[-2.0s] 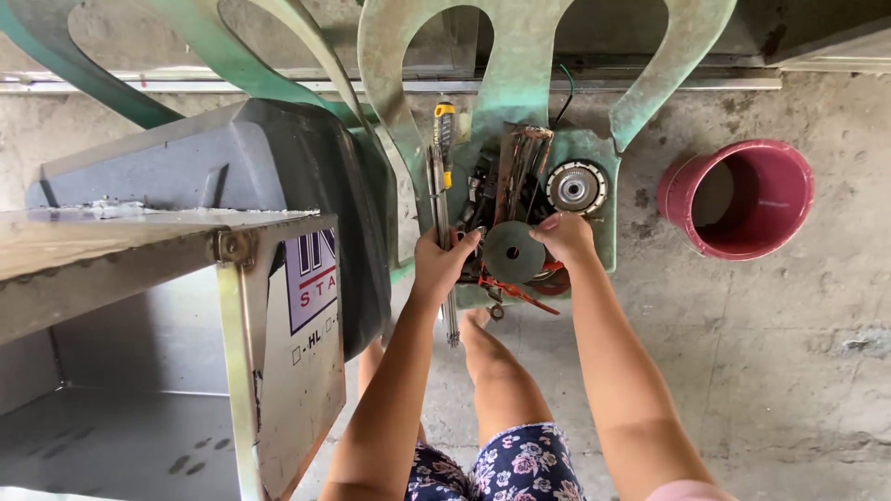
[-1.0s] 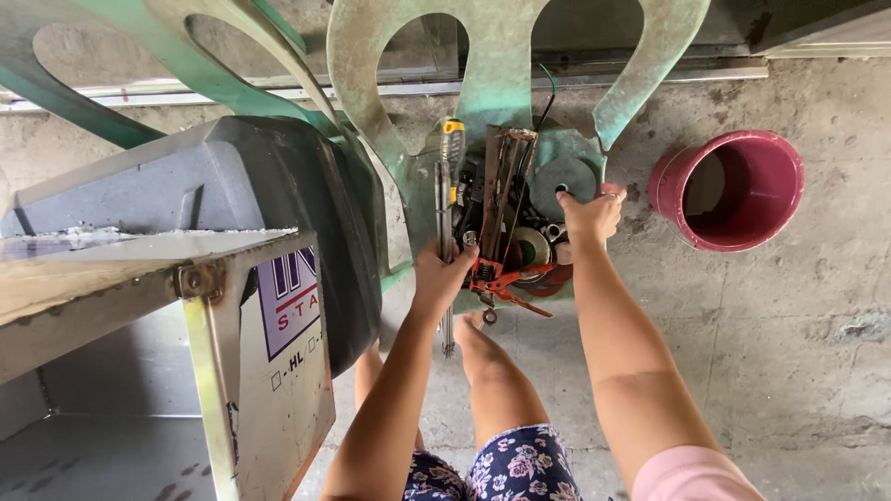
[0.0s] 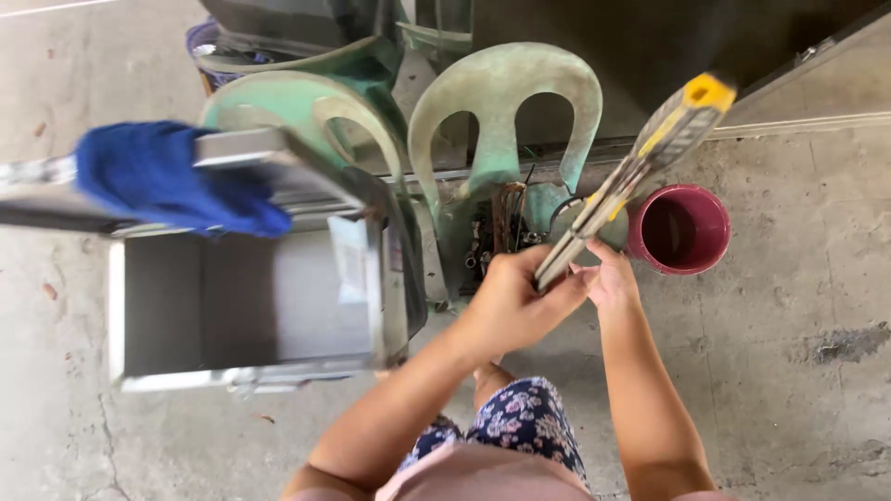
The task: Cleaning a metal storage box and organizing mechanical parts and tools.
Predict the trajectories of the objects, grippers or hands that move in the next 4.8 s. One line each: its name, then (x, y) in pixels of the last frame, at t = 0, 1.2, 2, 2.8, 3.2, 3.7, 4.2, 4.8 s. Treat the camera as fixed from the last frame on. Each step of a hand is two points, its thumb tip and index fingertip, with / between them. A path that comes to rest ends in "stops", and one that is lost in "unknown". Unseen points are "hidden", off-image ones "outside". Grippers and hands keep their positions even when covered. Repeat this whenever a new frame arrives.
bundle of metal rods with yellow utility knife: (613, 195) (372, 296) (408, 312) hidden hidden (411, 334) (283, 331) (283, 331)
grey grinding disc: (585, 230) (457, 462) (308, 321) (301, 301) (269, 239) stops
silver segmented cup wheel: (574, 218) (485, 354) hidden hidden hidden hidden hidden hidden
left hand: (581, 281)/(571, 282) (366, 341)/(341, 329) (392, 344)/(379, 334) (308, 398)/(306, 383) (372, 354)/(372, 337) (409, 349)/(413, 329) (487, 305)/(483, 290) (516, 255)/(501, 249)
right hand: (589, 240)/(590, 230) (496, 408)/(520, 364) (336, 302)/(350, 281) (320, 291)/(337, 275) (331, 302)/(349, 278) (436, 312)/(441, 289) (536, 281)/(533, 278) (548, 289)/(549, 281)

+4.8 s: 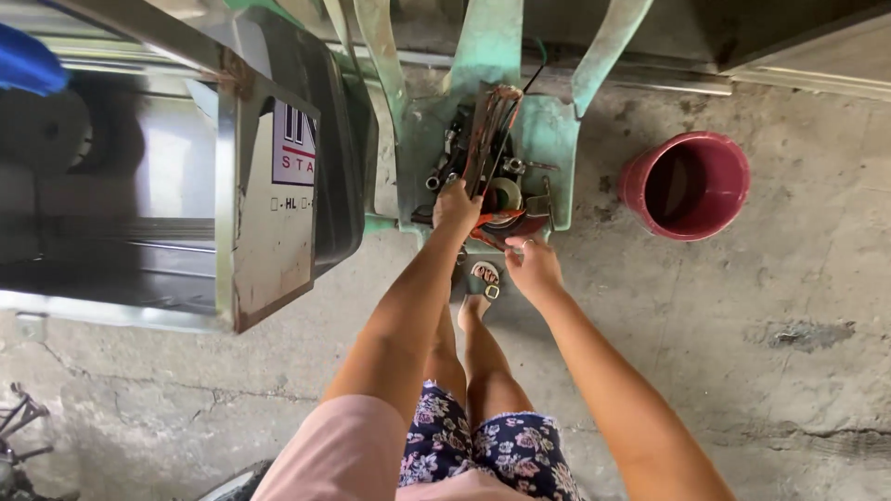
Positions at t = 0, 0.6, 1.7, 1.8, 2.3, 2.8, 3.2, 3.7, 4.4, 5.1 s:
orange caulking guns: (486, 160) (483, 165) (422, 191) (416, 190) (438, 174) (429, 199) (410, 214) (402, 222) (412, 220) outside
metal try square: hidden hidden (456, 139) (456, 139) (456, 139) (456, 139) (456, 139) (460, 149) (487, 163) outside
left hand: (477, 197)/(461, 183) (423, 167)/(419, 164) (436, 218)/(424, 202) (434, 218)/(424, 203) (451, 213)/(451, 196) (449, 230)/(444, 205) (432, 248)/(413, 215) (421, 256)/(422, 226) (428, 256)/(432, 236) (267, 408)/(220, 388)
right hand: (505, 253)/(508, 242) (481, 256)/(487, 210) (491, 179)/(495, 182) (471, 178)/(479, 186) (480, 189)/(493, 199) (448, 210)/(451, 224) (429, 224)/(433, 233) (470, 170)/(482, 176) (494, 183)/(496, 188) (449, 300)/(475, 278)

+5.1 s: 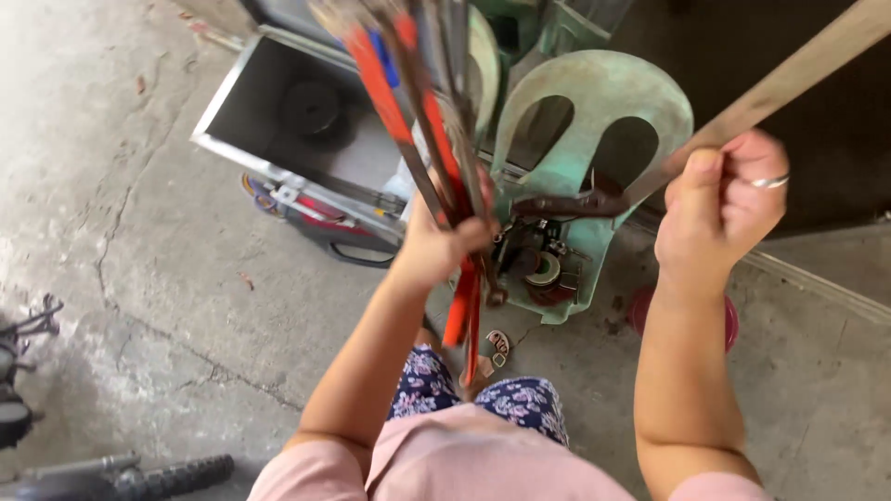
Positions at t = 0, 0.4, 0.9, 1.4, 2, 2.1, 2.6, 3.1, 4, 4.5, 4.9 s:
orange caulking guns: (439, 174) (283, 98) (355, 123) (385, 172) (345, 164) (345, 166) (371, 171) (397, 163) (395, 123) stops
metal try square: (703, 143) (369, 41) (319, 68) (325, 84) (341, 147) (339, 152) (379, 127) stops
white plastic mailer pouch: hidden (429, 141) (429, 141) (429, 141) (429, 141) (429, 141) (450, 131) (444, 137) (315, 115) (482, 256) (477, 282)
left hand: (491, 226)/(482, 195) (333, 81)/(299, 73) (397, 140)/(378, 144) (403, 166)/(404, 188) (377, 153)/(373, 191) (381, 152)/(377, 191) (405, 157)/(390, 194) (387, 135)/(376, 159) (366, 98)/(363, 101) (479, 283)/(514, 175) (492, 317)/(508, 257)
right hand: (698, 152)/(706, 153) (424, 30)/(437, 25) (381, 91)/(387, 85) (372, 105)/(375, 98) (375, 156)/(372, 151) (381, 152)/(382, 148) (441, 164)/(454, 159) (458, 130)/(464, 131) (483, 113)/(463, 99) (518, 231)/(494, 226) (521, 268)/(503, 260)

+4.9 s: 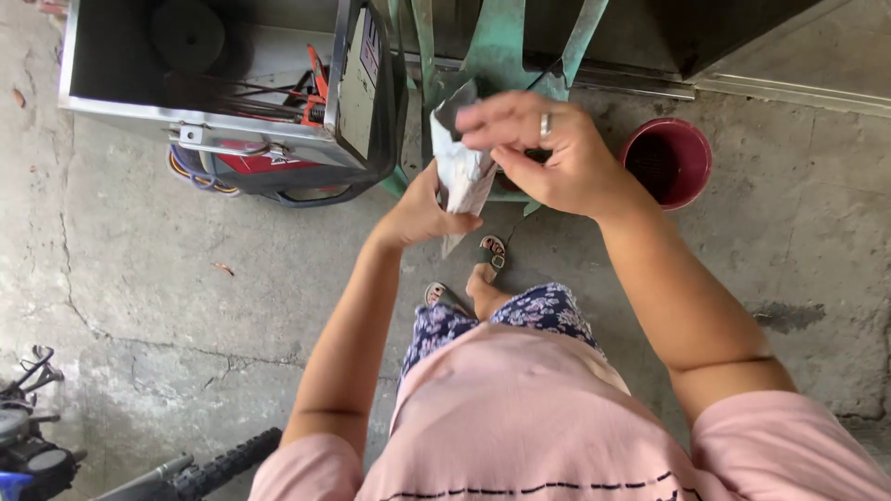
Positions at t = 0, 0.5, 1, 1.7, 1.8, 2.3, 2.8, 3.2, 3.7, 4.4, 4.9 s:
white plastic mailer pouch: (461, 160) (453, 187) (457, 205) (462, 170) (466, 165) (474, 165) (467, 162) (448, 166) (160, 246) outside outside
stack of polishing and grinding discs: (522, 154) (522, 154) (522, 154) (519, 155) (517, 154) (513, 148) (523, 147) (538, 105) (247, 104) (139, 123) (155, 121)
left hand: (477, 231)/(475, 166) (473, 230)/(443, 177) (469, 240)/(453, 211) (478, 206)/(462, 182) (482, 200)/(465, 177) (491, 200)/(474, 181) (485, 199)/(468, 178) (473, 204)/(458, 178) (290, 247)/(247, 219) (138, 242)/(104, 217) (116, 222)/(79, 195)
right hand: (497, 154)/(477, 149) (452, 228)/(472, 211) (523, 169)/(527, 169) (505, 161)/(537, 182) (504, 161)/(535, 181) (500, 157)/(529, 170) (513, 161)/(538, 161) (529, 130)/(541, 111) (294, 146)/(273, 62) (177, 138)/(187, 133) (215, 119)/(226, 143)

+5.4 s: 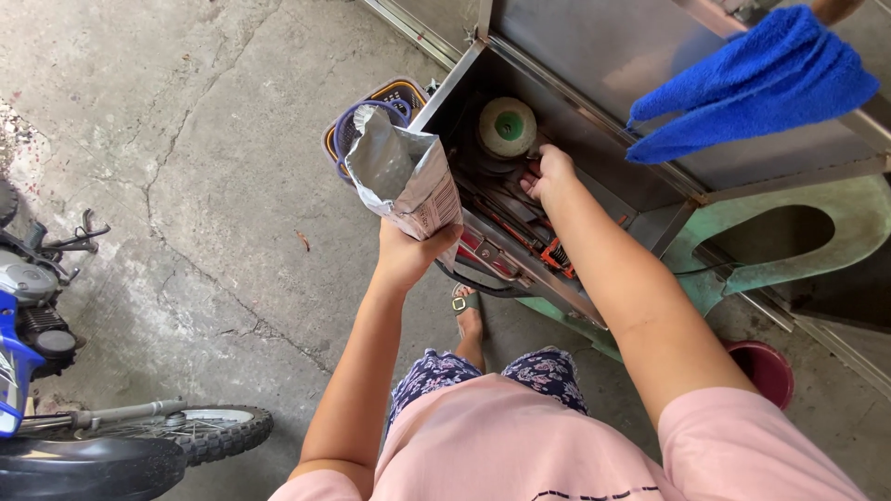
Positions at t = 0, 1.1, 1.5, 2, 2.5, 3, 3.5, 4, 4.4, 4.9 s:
white plastic mailer pouch: (405, 178) (676, 296) (668, 292) (635, 296) (654, 285) (644, 283) (640, 283) (645, 286) (679, 292) (718, 297)
drill bits and small metal parts: (766, 283) (766, 283) (766, 283) (711, 240) (704, 286) (704, 243) (702, 241) (717, 266) outside outside
short black cable: (798, 249) (798, 249) (798, 249) (798, 249) (798, 249) (798, 249) (752, 229) (760, 259) (845, 298) (879, 410)
left hand: (458, 232)/(440, 187) (701, 358)/(699, 325) (693, 330)/(687, 304) (659, 326)/(652, 310) (675, 314)/(669, 297) (665, 312)/(660, 293) (660, 308)/(657, 292) (663, 315)/(659, 290) (683, 328)/(672, 282) (707, 331)/(708, 281)
right hand: (540, 143)/(535, 150) (752, 292)/(738, 286) (694, 279)/(697, 273) (712, 254)/(714, 250) (690, 298)/(695, 305) (689, 255)/(705, 252) (696, 255)/(708, 242) (702, 276)/(714, 261) outside outside

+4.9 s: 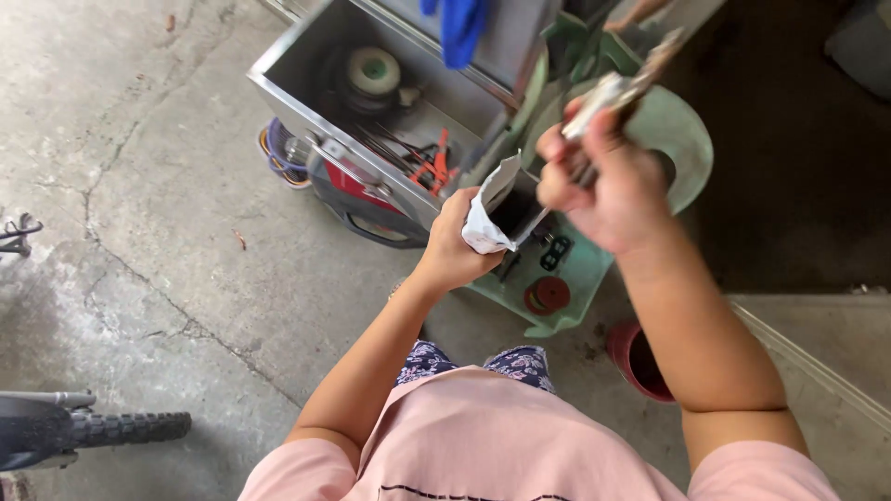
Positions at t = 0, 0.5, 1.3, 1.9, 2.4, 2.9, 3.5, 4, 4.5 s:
white plastic mailer pouch: (498, 209) (353, 158) (410, 187) (557, 248) (513, 247) (525, 243) (526, 247) (529, 249) (531, 258)
drill bits and small metal parts: (613, 95) (481, 72) (453, 85) (441, 91) stops
short black cable: (536, 216) (379, 60) (408, 97) (622, 206) (540, 198) (553, 187) (553, 190) (556, 191) (558, 200)
red sanding discs: (547, 295) (547, 295) (547, 295) (547, 295) (547, 295) (564, 275) (577, 240) stops
black slotted plate: (554, 252) (554, 252) (554, 252) (554, 252) (554, 252) (554, 252) (554, 252) (554, 252) (589, 217)
left hand: (500, 245)/(484, 192) (382, 196)/(343, 146) (419, 248)/(421, 191) (556, 284)/(567, 260) (530, 266)/(528, 249) (539, 257)/(535, 238) (539, 260)/(534, 241) (541, 262)/(535, 242) (540, 271)/(536, 248)
right hand: (624, 113)/(584, 116) (473, 99)/(473, 96) (465, 154)/(446, 143) (596, 238)/(596, 228) (591, 257)/(608, 241) (555, 297)/(560, 257) (579, 236)/(590, 237) (572, 235)/(603, 234) (574, 237)/(602, 221)

